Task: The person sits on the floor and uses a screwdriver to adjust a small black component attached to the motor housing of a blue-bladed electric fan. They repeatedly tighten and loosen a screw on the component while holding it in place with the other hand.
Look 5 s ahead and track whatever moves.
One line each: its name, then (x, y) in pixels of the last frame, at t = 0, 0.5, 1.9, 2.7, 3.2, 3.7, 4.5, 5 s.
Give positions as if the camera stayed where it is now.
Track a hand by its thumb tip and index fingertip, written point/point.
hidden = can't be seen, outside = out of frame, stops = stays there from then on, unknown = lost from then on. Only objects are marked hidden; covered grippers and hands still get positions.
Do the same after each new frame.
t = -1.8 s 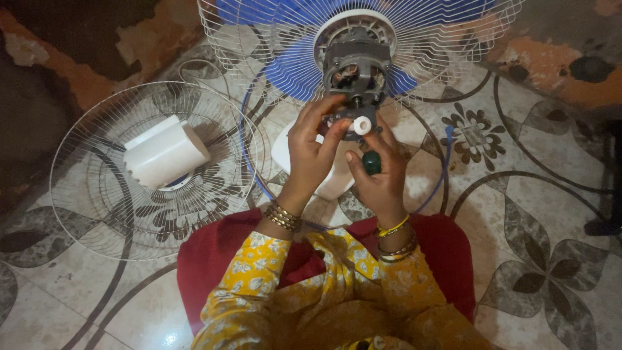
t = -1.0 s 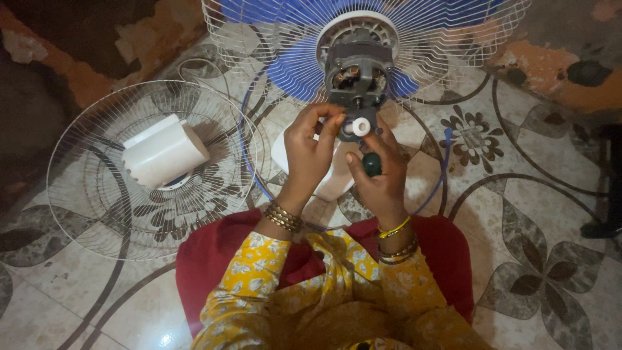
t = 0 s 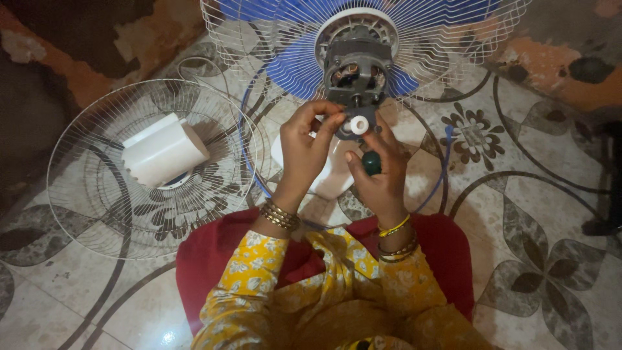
green-handled screwdriver: (371, 162) (368, 161) (385, 149) (375, 147) (384, 149) (386, 148) (379, 151) (377, 149)
blue-bladed electric table fan: (357, 60) (353, 61) (350, 57) (345, 70) (335, 72) (329, 73) stops
left hand: (342, 115)/(337, 109) (337, 119)/(333, 108) (344, 126)/(352, 112) (337, 132)/(340, 125) (348, 137)/(345, 128) (351, 137)/(348, 130) (344, 146)/(345, 131) (336, 137)/(340, 130)
right hand: (348, 154)/(358, 123) (346, 154)/(355, 123) (356, 136)/(371, 114) (344, 147)/(364, 122) (355, 143)/(369, 120) (357, 146)/(370, 121) (350, 150)/(362, 122) (348, 148)/(359, 121)

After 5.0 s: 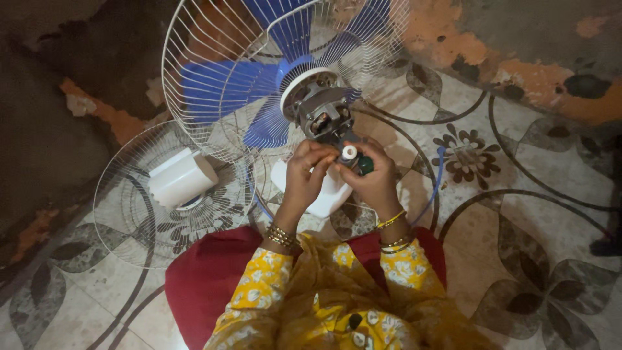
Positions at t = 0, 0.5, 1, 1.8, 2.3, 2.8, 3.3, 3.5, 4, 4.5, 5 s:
green-handled screwdriver: (364, 165) (359, 165) (362, 168) (364, 168) (363, 167) (364, 168) (365, 167) (403, 159) (398, 149) (366, 131) (343, 123)
left hand: (331, 157)/(334, 151) (332, 156)/(327, 153) (335, 162)/(328, 153) (335, 164)/(332, 155) (331, 163)/(330, 153) (330, 160)/(330, 155) (324, 157)/(326, 145) (334, 165)/(327, 142) (346, 171)/(329, 140) (345, 164)/(330, 141) (342, 163)/(329, 142)
right hand: (340, 165)/(348, 143) (335, 166)/(345, 145) (337, 168)/(348, 148) (339, 168)/(348, 147) (340, 168)/(348, 147) (340, 168)/(349, 148) (340, 166)/(352, 144) (377, 151)/(394, 130) (464, 127)/(453, 122) (387, 89)/(380, 96) (356, 105)/(357, 55)

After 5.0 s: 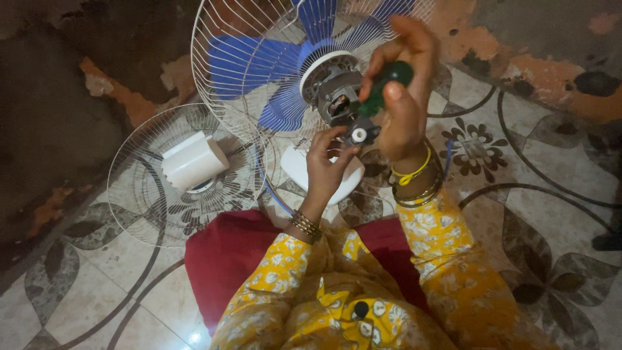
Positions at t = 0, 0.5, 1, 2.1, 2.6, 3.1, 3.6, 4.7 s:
right hand: (390, 81)/(393, 31) (367, 84)/(392, 59) (354, 105)/(385, 57) (385, 100)/(400, 52) (352, 89)/(361, 55) (347, 100)/(367, 76) (345, 102)/(362, 75) (355, 107)/(363, 81)

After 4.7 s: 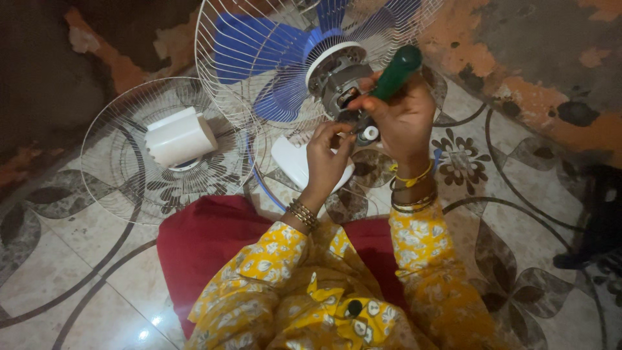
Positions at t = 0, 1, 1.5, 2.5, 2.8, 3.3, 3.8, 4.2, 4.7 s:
green-handled screwdriver: (383, 91) (387, 103) (394, 95) (383, 144) (407, 154) (422, 146) (400, 99) (401, 101) (378, 95)
left hand: (353, 138)/(348, 129) (353, 134)/(349, 123) (357, 142)/(360, 126) (362, 145)/(358, 122) (361, 143)/(357, 121) (364, 146)/(360, 124) (377, 149)/(355, 120) (372, 146)/(353, 122) (372, 146)/(354, 122)
right hand: (368, 101)/(380, 76) (369, 110)/(363, 83) (386, 100)/(388, 72) (357, 148)/(381, 129) (370, 138)/(407, 127) (401, 136)/(412, 115) (389, 109)/(387, 83) (369, 93)/(392, 83) (355, 107)/(369, 88)

